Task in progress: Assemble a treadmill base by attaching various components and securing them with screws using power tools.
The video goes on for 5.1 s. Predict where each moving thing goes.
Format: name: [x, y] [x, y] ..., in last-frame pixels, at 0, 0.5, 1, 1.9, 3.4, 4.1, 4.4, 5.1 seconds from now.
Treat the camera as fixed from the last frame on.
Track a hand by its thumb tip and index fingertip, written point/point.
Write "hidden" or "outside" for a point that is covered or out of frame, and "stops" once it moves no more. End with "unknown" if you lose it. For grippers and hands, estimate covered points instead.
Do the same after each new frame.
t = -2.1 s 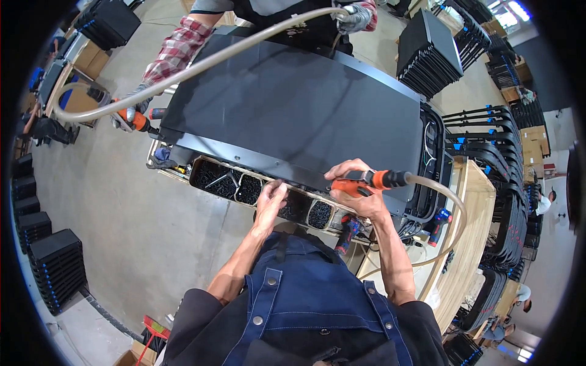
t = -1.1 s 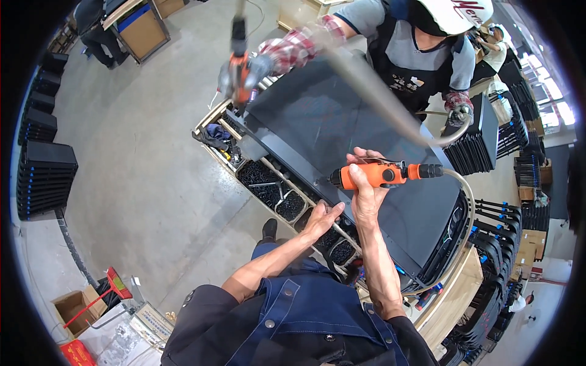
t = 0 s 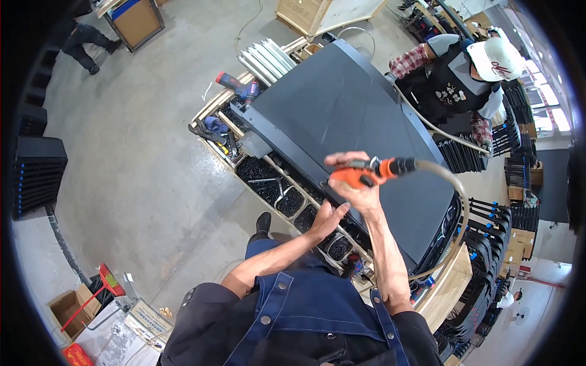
orange pneumatic screwdriver: [364, 173] [363, 185] [402, 315] [379, 282] hidden hidden hidden [379, 280]
steel roller with black pulley: hidden hidden hidden hidden [392, 289] [428, 312] [445, 297] [427, 297]
left hand: [349, 203]/[345, 199] [344, 201]/[343, 200] [326, 194]/[322, 199] [354, 292]/[354, 296] [408, 319]/[410, 318] [423, 318]/[422, 316] [458, 302]/[456, 295] [430, 302]/[424, 296]
right hand: [329, 182]/[338, 158] [331, 188]/[344, 154] [393, 307]/[396, 310] [370, 279]/[374, 275] [390, 285]/[384, 287] [416, 312]/[414, 312] [415, 322]/[416, 317] [389, 257]/[390, 252]

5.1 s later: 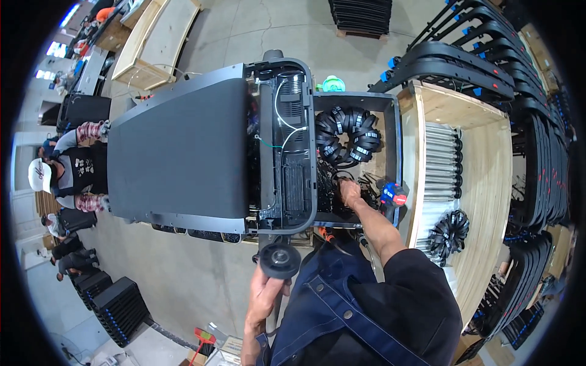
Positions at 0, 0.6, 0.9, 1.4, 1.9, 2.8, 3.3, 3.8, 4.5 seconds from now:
steel roller with black pulley: [277, 265] [304, 263] [297, 264] [305, 272] [290, 276] [227, 73] [226, 61] [226, 153] [248, 151]
black drive belt: hidden hidden [335, 186] [316, 249] [288, 276] [298, 43] [233, 46] hidden hidden
left hand: [280, 275]/[284, 262] [305, 274]/[306, 259] [297, 270]/[300, 259] [307, 282]/[302, 249] [291, 281]/[286, 252] [238, 82]/[234, 76] [227, 77]/[220, 68] [242, 233]/[238, 229] [254, 242]/[252, 242]
right hand: [340, 190]/[340, 183] [339, 200]/[339, 197] [344, 195]/[342, 192] [329, 251]/[324, 243] [296, 290]/[304, 282] [282, 43]/[297, 51] [220, 49]/[239, 54] [203, 68]/[228, 73] [256, 60]/[275, 68]

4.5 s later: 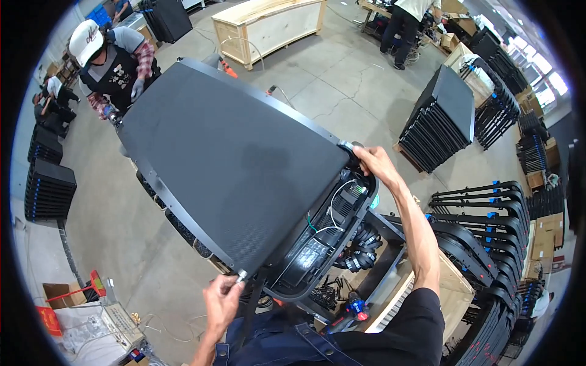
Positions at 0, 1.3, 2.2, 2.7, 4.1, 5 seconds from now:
long black bolt: hidden hidden hidden hidden [277, 276] [268, 269]
left hand: [242, 284]/[238, 282] [258, 274]/[251, 270] [238, 244]/[239, 241] [242, 233]/[241, 230] [256, 262]/[265, 266] [253, 265]/[257, 260]
right hand: [354, 149]/[360, 165] [340, 258]/[340, 260] [370, 276]/[376, 271] [313, 277]/[315, 274] [280, 290]/[281, 288] [264, 284]/[267, 279]

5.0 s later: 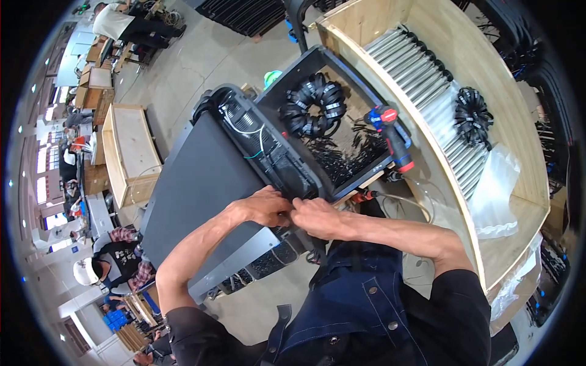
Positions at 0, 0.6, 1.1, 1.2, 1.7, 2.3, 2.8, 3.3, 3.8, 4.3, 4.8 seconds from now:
blue cordless drill with long bit: [387, 130] [392, 121] [389, 188] [387, 189] [382, 175] [372, 170] [370, 161] [410, 116] [396, 107] [391, 116] [391, 116]
left hand: [283, 225]/[282, 218] [287, 223]/[288, 220] [286, 224]/[288, 221] [286, 225]/[287, 222] [286, 225]/[288, 219] [288, 223]/[292, 209] [245, 222]/[236, 211] [249, 234]/[239, 224] [251, 228]/[242, 219] [255, 236]/[252, 236] [250, 294]/[247, 293]
right hand: [305, 221]/[302, 216] [393, 138]/[400, 123] [389, 211]/[387, 193] [387, 212]/[384, 195] [384, 198]/[383, 189] [377, 193]/[375, 183] [375, 184]/[371, 176] [402, 136]/[404, 124] [398, 127]/[405, 109] [325, 205]/[322, 192] [257, 276]/[265, 276]

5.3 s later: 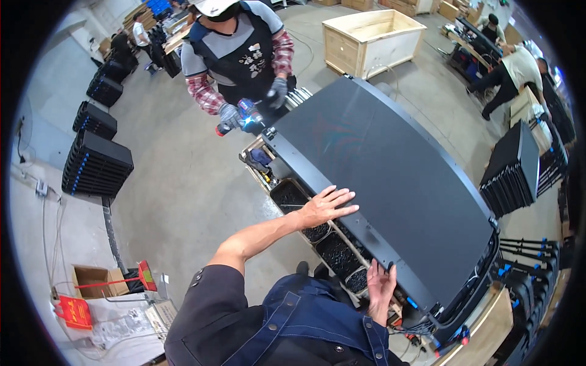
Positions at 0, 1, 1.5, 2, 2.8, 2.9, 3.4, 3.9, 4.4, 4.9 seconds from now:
treadmill base: [389, 188] [434, 187] [410, 197] [384, 225] [385, 203] [388, 207] [403, 212] stops
small black belt guide bracket: hidden hidden hidden hidden hidden hidden hidden [395, 273] [422, 264] [422, 264]
small black belt guide bracket: hidden hidden hidden hidden hidden hidden hidden [398, 279] [426, 269] [426, 269]
left hand: [336, 211]/[357, 207] [455, 122]/[472, 92] [467, 110]/[451, 101] [435, 141]/[435, 136] [338, 195]/[344, 182] [344, 195]/[350, 184] [343, 187]/[347, 179] [350, 184]/[353, 176] [347, 182]/[349, 176] [354, 284]/[357, 278]
right hand: [395, 266]/[388, 259] [399, 265]/[392, 252] [393, 250]/[396, 253] [372, 275]/[372, 279] [341, 317]/[343, 314] [352, 299]/[353, 296] [360, 285]/[362, 287] [404, 287]/[401, 285] [381, 288]/[382, 289] [361, 301]/[378, 307]

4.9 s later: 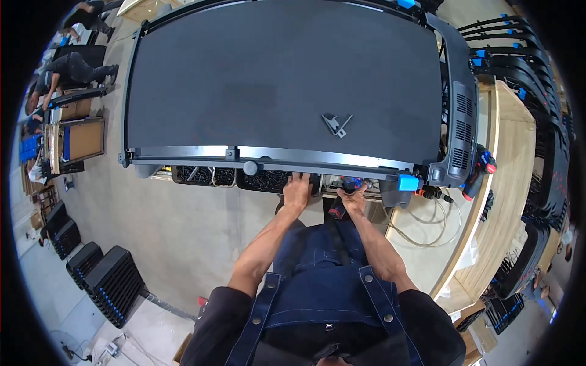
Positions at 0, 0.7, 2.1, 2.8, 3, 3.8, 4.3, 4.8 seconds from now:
blue cordless drill with short bit: [349, 190] [357, 214] [407, 216] [423, 205] [423, 205] [437, 211] [436, 191] [425, 175]
small black belt guide bracket: [331, 124] [331, 124] [329, 122] [318, 112] [316, 104] [362, 156] [378, 155] [381, 154]
small black screw: hidden [307, 192] [359, 164] [381, 155] [381, 157] [403, 160] hidden hidden
left hand: [309, 184]/[307, 176] [307, 187]/[307, 186] [337, 127]/[324, 115] [323, 115]/[315, 111] [322, 116]/[317, 110] [363, 160]/[360, 159] [375, 151]/[374, 147] [373, 149]/[374, 146]
right hand: [340, 189]/[365, 181] [362, 237]/[363, 220] [382, 229]/[390, 203] [400, 221]/[408, 196] [400, 220]/[407, 195] [416, 225]/[422, 200] [431, 210]/[435, 198] [431, 198]/[436, 189]

